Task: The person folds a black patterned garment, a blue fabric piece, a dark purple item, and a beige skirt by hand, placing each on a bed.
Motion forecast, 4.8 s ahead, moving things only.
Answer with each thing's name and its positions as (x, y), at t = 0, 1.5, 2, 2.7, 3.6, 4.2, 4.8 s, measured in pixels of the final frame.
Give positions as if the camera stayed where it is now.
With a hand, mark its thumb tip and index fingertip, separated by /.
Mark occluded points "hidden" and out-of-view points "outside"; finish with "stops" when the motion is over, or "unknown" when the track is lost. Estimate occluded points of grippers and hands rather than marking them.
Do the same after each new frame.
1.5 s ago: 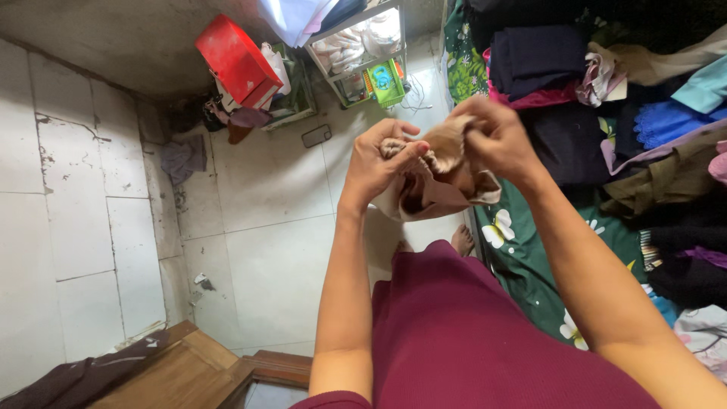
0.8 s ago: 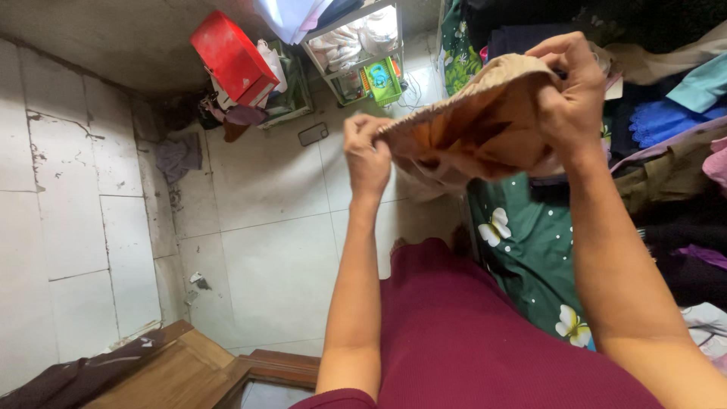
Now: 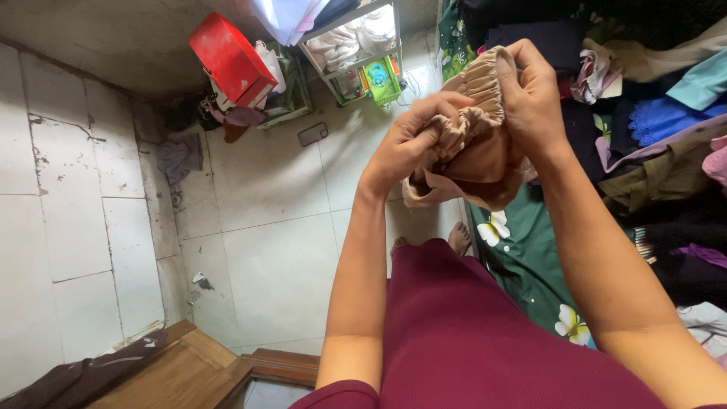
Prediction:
beige skirt: (471, 142) (406, 130) (405, 173) (356, 154) (435, 154) (434, 149) (428, 173)
left hand: (435, 134)/(449, 128) (359, 119)/(328, 114) (404, 147)/(384, 134) (339, 150)/(338, 118) (379, 191)/(371, 191) (365, 182)/(378, 181) (365, 174)/(371, 177)
right hand: (497, 54)/(494, 70) (508, 64)/(512, 49) (487, 106)/(486, 105) (448, 160)/(430, 136) (470, 110)/(469, 113) (488, 110)/(485, 113) (486, 134)/(477, 138)

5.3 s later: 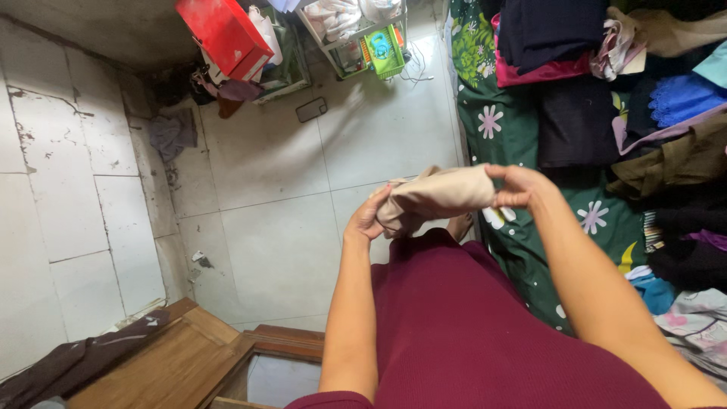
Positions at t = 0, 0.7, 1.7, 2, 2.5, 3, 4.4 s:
beige skirt: (437, 195) (400, 166) (397, 171) (394, 170) (409, 164) (437, 153) (447, 143)
left hand: (390, 185)/(405, 181) (357, 156)/(370, 150) (327, 149)/(342, 146) (335, 148)/(351, 142) (355, 165)/(356, 181) (364, 162)/(368, 172) (405, 162)/(416, 157)
right hand: (490, 166)/(479, 175) (459, 181)/(448, 182) (465, 156)/(455, 156) (461, 167)/(452, 166) (486, 133)/(482, 137) (509, 116)/(509, 117) (494, 120)/(496, 99)

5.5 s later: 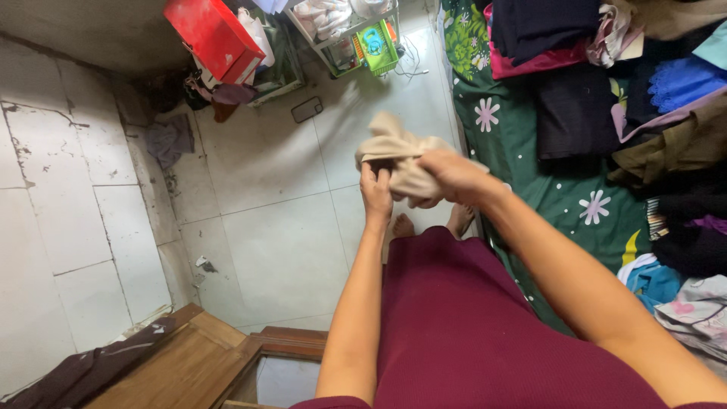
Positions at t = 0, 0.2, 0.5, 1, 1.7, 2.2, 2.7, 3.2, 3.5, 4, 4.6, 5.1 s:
beige skirt: (403, 161) (416, 177) (420, 175) (422, 138) (432, 160) (450, 139) (424, 162) (415, 204) (418, 220) (417, 202) (411, 173) (425, 199)
left hand: (384, 170)/(383, 155) (372, 179)/(380, 185) (343, 173)/(390, 171) (335, 140)/(349, 126) (348, 141)/(402, 136) (369, 138)/(383, 134) (359, 168)/(353, 170) (388, 221)/(365, 227) (389, 240)/(369, 236) (366, 200)/(368, 209) (350, 186)/(358, 198) (380, 192)/(381, 210)
right hand: (419, 164)/(407, 177) (438, 144)/(416, 150) (447, 136)/(428, 134) (475, 117)/(447, 113) (489, 116)/(457, 117) (512, 104)/(491, 101) (497, 145)/(490, 154) (471, 196)/(461, 199) (468, 216)/(464, 219) (466, 207)/(475, 215) (478, 182)/(467, 189) (482, 167)/(463, 178)

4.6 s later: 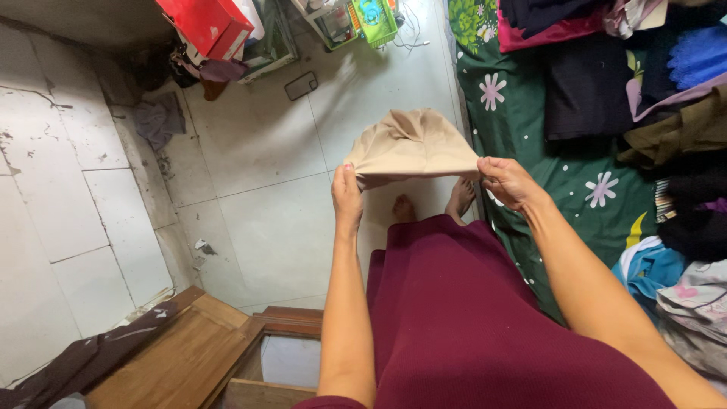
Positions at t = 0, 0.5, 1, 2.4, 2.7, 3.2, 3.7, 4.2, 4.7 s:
beige skirt: (411, 150) (426, 178) (408, 197) (397, 180) (411, 175) (422, 187) (395, 157) (389, 162) (401, 185)
left hand: (347, 165)/(356, 177) (378, 171)/(381, 189) (365, 171)/(362, 180) (341, 173)/(347, 179) (351, 184)/(351, 196) (378, 184)/(379, 199) (334, 168)/(348, 158) (329, 166)/(344, 154) (339, 181)/(352, 178)
right hand: (482, 159)/(470, 166) (487, 142)/(466, 154) (449, 204)/(450, 208) (450, 197)/(451, 199) (454, 183)/(456, 180) (455, 179)/(465, 177) (461, 179)/(463, 178) (452, 185)/(448, 197) (457, 185)/(458, 192)

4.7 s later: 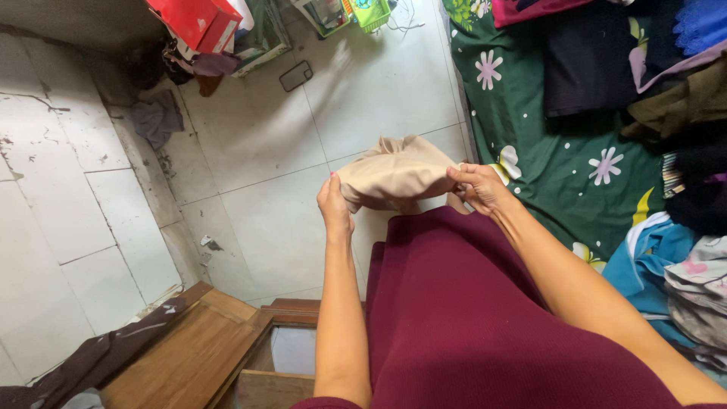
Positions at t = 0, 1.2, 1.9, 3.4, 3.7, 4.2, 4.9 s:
beige skirt: (395, 174) (399, 176) (420, 169) (376, 168) (400, 163) (406, 181) (412, 209)
left hand: (332, 174)/(345, 170) (347, 183)/(350, 196) (363, 191)/(367, 193) (300, 180)/(318, 185) (329, 182)/(343, 183) (344, 197)/(347, 206) (364, 217)/(375, 215)
right hand: (452, 170)/(454, 177) (443, 184)/(443, 186) (475, 171)/(464, 171) (456, 157)/(446, 163) (469, 141)/(454, 149) (463, 177)/(469, 169) (475, 219)/(483, 215)

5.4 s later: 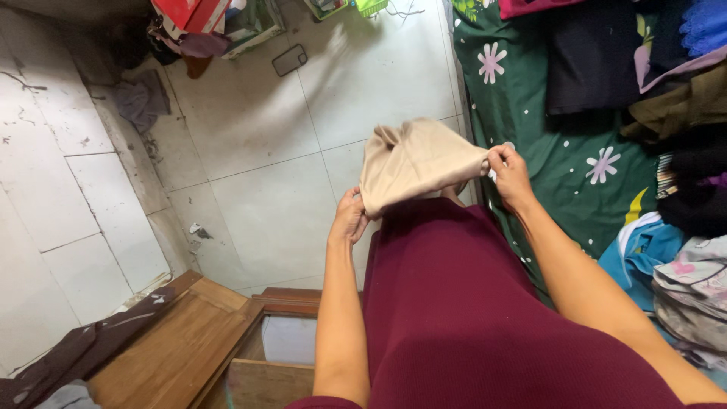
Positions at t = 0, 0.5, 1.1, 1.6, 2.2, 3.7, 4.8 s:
beige skirt: (418, 162) (430, 142) (465, 141) (470, 144) (460, 139) (468, 139) (395, 156)
left hand: (372, 198)/(365, 186) (375, 181)/(367, 175) (387, 179)/(392, 174) (421, 186)/(426, 189) (391, 161)/(409, 152) (392, 160)/(401, 163) (326, 163)/(340, 161)
right hand: (490, 153)/(486, 156) (522, 124)/(519, 128) (554, 101)/(548, 109) (547, 96)/(541, 105) (552, 86)/(538, 98) (552, 86)/(534, 96) (450, 179)/(431, 180)

